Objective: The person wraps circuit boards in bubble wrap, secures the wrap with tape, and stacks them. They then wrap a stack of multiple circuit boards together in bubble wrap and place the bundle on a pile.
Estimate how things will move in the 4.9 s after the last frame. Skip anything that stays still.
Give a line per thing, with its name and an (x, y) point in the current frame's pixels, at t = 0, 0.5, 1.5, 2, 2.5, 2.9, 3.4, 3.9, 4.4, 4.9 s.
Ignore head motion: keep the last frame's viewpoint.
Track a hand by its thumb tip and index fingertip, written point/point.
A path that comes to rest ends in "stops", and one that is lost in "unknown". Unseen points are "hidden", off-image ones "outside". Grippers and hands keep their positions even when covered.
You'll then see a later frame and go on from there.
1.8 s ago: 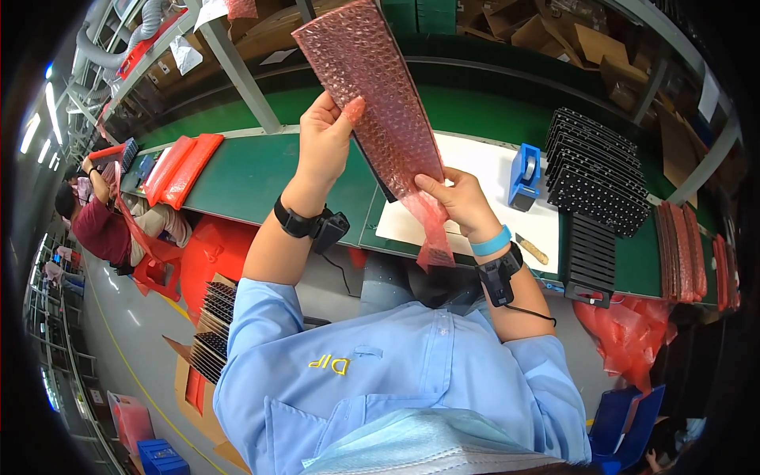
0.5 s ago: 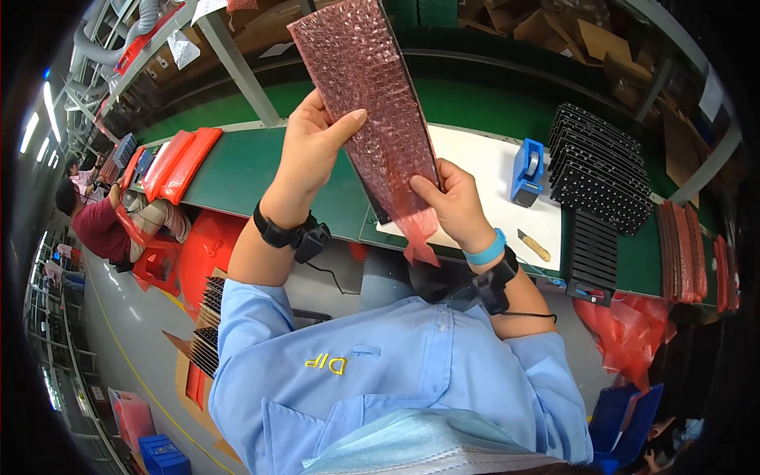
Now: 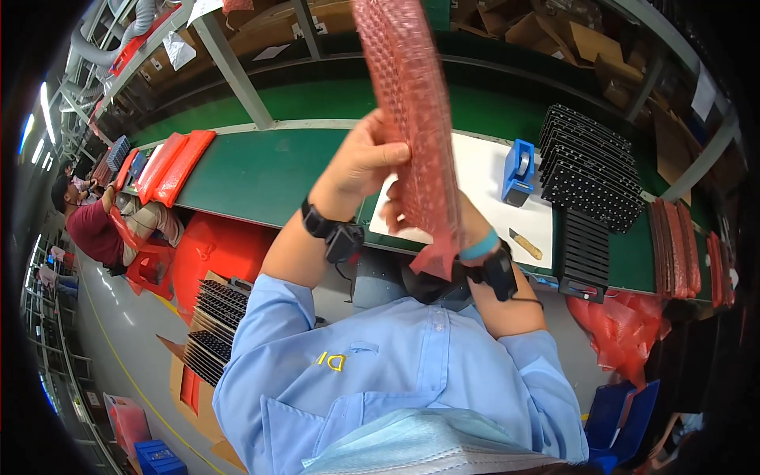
pink bubble-wrapped bundle of circuit boards: (410, 113) (386, 96) (518, 139) (486, 192) (442, 235) (442, 243) (434, 227) (500, 227) (563, 232) (584, 205)
left hand: (400, 151)/(420, 115) (384, 106)/(378, 80) (436, 228)/(447, 224) (397, 228)/(400, 218) (361, 243)/(363, 229) (353, 250)/(358, 237) (357, 227)/(355, 220) (385, 267)/(386, 264) (366, 254)/(373, 257) (360, 248)/(360, 246)
right hand: (422, 189)/(395, 180) (420, 199)/(412, 178) (541, 138)/(533, 116) (559, 173)/(560, 139) (500, 238)/(506, 216) (493, 247)/(503, 215) (494, 232)/(501, 215) (604, 200)/(600, 176) (679, 203)/(670, 180) (705, 178)/(695, 157)

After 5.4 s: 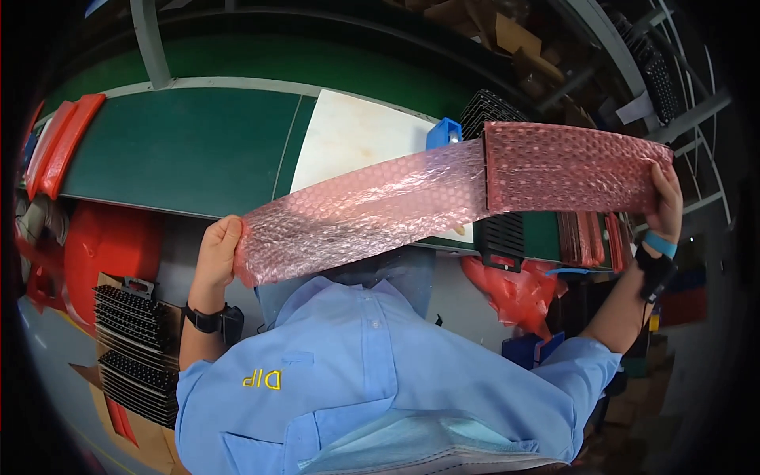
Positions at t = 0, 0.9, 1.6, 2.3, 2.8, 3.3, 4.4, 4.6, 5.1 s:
pink bubble-wrapped bundle of circuit boards: (570, 169) (444, 180) (387, 207) (388, 207) (463, 201) (484, 125) (370, 192) (371, 193) (364, 199)
left hand: (242, 219)/(251, 230) (341, 208)/(335, 155) (309, 189)/(306, 181) (304, 193)/(303, 181) (306, 243)/(306, 238) (308, 273)/(312, 268) (344, 240)/(353, 244) (331, 240)/(340, 248) (322, 238)/(329, 251)
right hand: (658, 166)/(651, 149) (520, 158)/(514, 142) (443, 221)/(443, 207) (443, 222)/(442, 215) (544, 191)/(540, 171) (538, 110)/(532, 96) (410, 218)/(414, 201) (492, 187)/(496, 184) (402, 198)/(407, 199)

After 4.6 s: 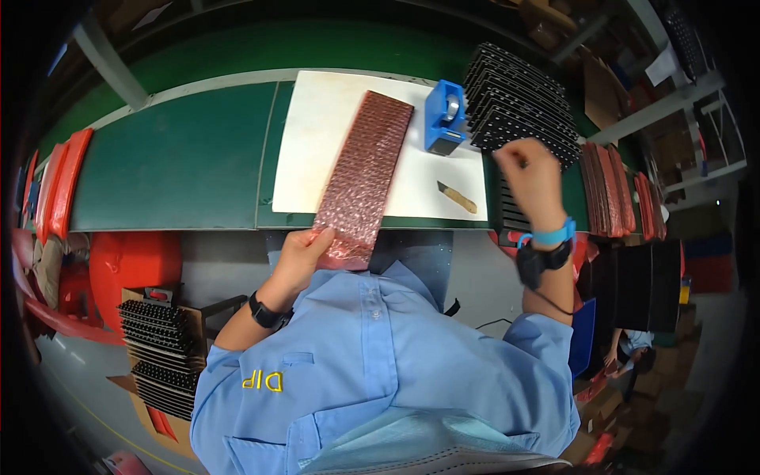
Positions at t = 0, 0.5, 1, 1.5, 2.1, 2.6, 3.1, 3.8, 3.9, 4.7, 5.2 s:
pink bubble-wrapped bundle of circuit boards: (366, 176) (358, 184) (343, 188) (336, 183) (327, 189) (324, 166) (325, 161) (424, 225) (461, 240) (409, 103) (357, 163)
black perforated circuit board: hidden hidden (521, 142) (436, 128) (339, 186) (331, 179) (329, 176) (424, 244) (462, 259) (409, 111) hidden
left hand: (328, 233)/(340, 239) (316, 233)/(327, 245) (294, 242)/(301, 250) (298, 239)/(306, 244) (286, 228)/(296, 238) (257, 226)/(248, 212) (248, 225)/(238, 212) (273, 230)/(276, 224) (278, 228)/(282, 222) (320, 256)/(324, 252) (331, 243)/(338, 235)
right hand: (502, 158)/(507, 154) (398, 180)/(405, 180) (530, 135)/(536, 127) (482, 123)/(486, 128) (391, 149)/(404, 143) (408, 105)/(391, 118) (380, 151)/(381, 126) (537, 260)/(561, 210) (582, 280)/(611, 228) (455, 116)/(447, 93) (329, 234)/(338, 209)

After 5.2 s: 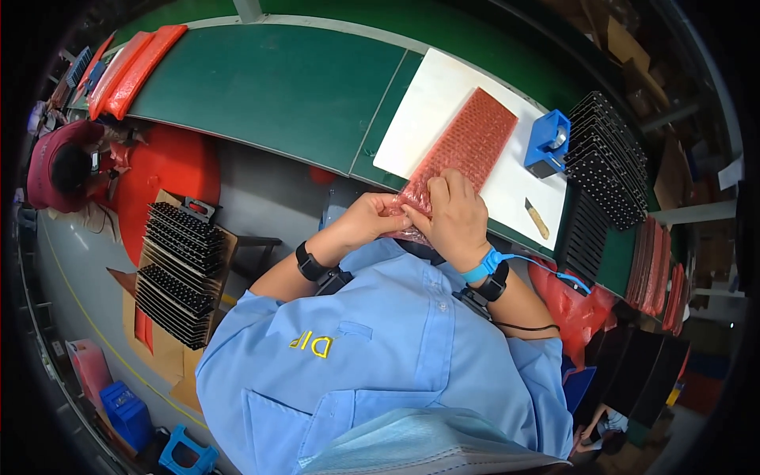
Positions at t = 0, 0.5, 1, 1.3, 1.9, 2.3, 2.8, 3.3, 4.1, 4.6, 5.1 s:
pink bubble-wrapped bundle of circuit boards: (463, 154) (451, 162) (450, 159) (455, 161) (419, 176) (418, 170) (418, 171) (429, 169) (439, 192) (430, 192) (432, 190)
black perforated circuit board: hidden hidden (599, 185) (633, 184) (437, 161) (432, 169) (423, 167) (430, 183) (442, 201) (433, 202) (433, 199)
left hand: (409, 219)/(418, 214) (397, 196)/(388, 216) (390, 192)/(385, 210) (397, 198)/(398, 213) (366, 204)/(376, 211) (363, 204)/(371, 211) (361, 199)/(363, 207) (341, 204)/(347, 181) (333, 214)/(338, 190) (330, 232)/(330, 186) (337, 225)/(338, 191)
right hand: (414, 209)/(434, 189) (508, 242)/(517, 228) (614, 185)/(619, 178) (649, 201)/(654, 191) (481, 145)/(481, 148) (479, 149)/(480, 155) (473, 155)/(488, 160) (513, 138)/(504, 139) (515, 183)/(507, 172) (515, 181)/(507, 173) (521, 176)/(509, 170)

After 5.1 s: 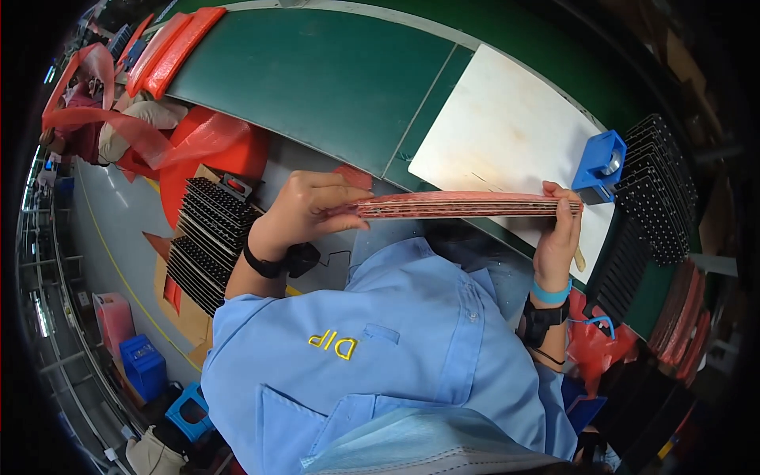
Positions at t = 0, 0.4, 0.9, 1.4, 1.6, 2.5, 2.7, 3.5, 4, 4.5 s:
pink bubble-wrapped bundle of circuit boards: (469, 204) (471, 207) (483, 216) (480, 216) (479, 205) (572, 339) (622, 324) (510, 161) (499, 161) (520, 133)
black perforated circuit board: (469, 214) (470, 217) (479, 226) (476, 226) (475, 213) (562, 352) (616, 329) (515, 162) hidden hidden
left hand: (365, 229)/(368, 194) (363, 225)/(368, 200) (357, 224)/(365, 199) (355, 223)/(362, 198) (358, 216)/(361, 193) (397, 260)/(398, 250) (369, 250)/(369, 244) (430, 225)/(442, 225) (433, 219)/(433, 220) (452, 205)/(458, 223)
right hand: (568, 200)/(556, 191) (566, 208)/(556, 193) (556, 224)/(554, 197) (558, 218)/(553, 198) (559, 215)/(550, 194) (623, 415)/(675, 385) unknown

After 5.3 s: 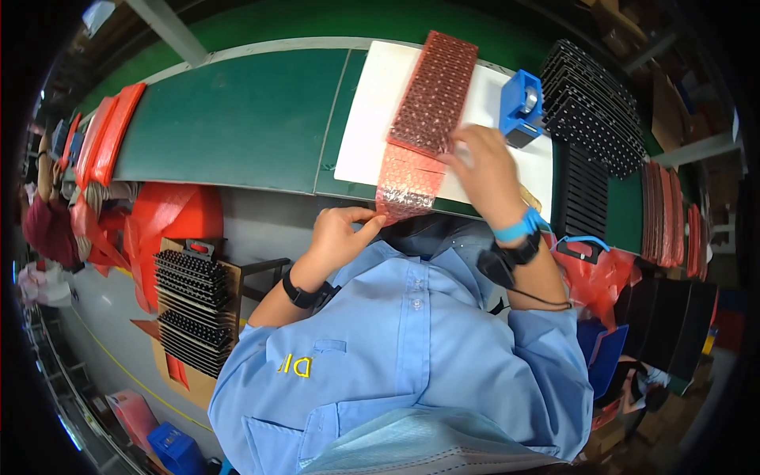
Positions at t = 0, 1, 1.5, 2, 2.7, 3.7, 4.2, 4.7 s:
pink bubble-wrapped bundle of circuit boards: (435, 95) (435, 95) (435, 95) (435, 95) (431, 122) stops
pink bubble wrap offcut: hidden hidden (403, 201) (402, 260) hidden hidden hidden hidden
piece of clear tape: hidden hidden hidden hidden hidden hidden (519, 147) (429, 185)
left hand: (378, 216)/(367, 225) (378, 190)/(368, 195) (388, 181)/(377, 153) (387, 246)/(394, 207) (393, 218)/(399, 211) (396, 203)/(414, 192) (395, 202)/(411, 190) (384, 195)/(402, 171)
right hand: (456, 158)/(465, 139) (452, 193)/(440, 180) (447, 179)/(426, 160) (429, 177)/(411, 160) (421, 184)/(422, 179) (539, 122)/(530, 123) (525, 147)/(521, 152) (445, 181)/(453, 189)

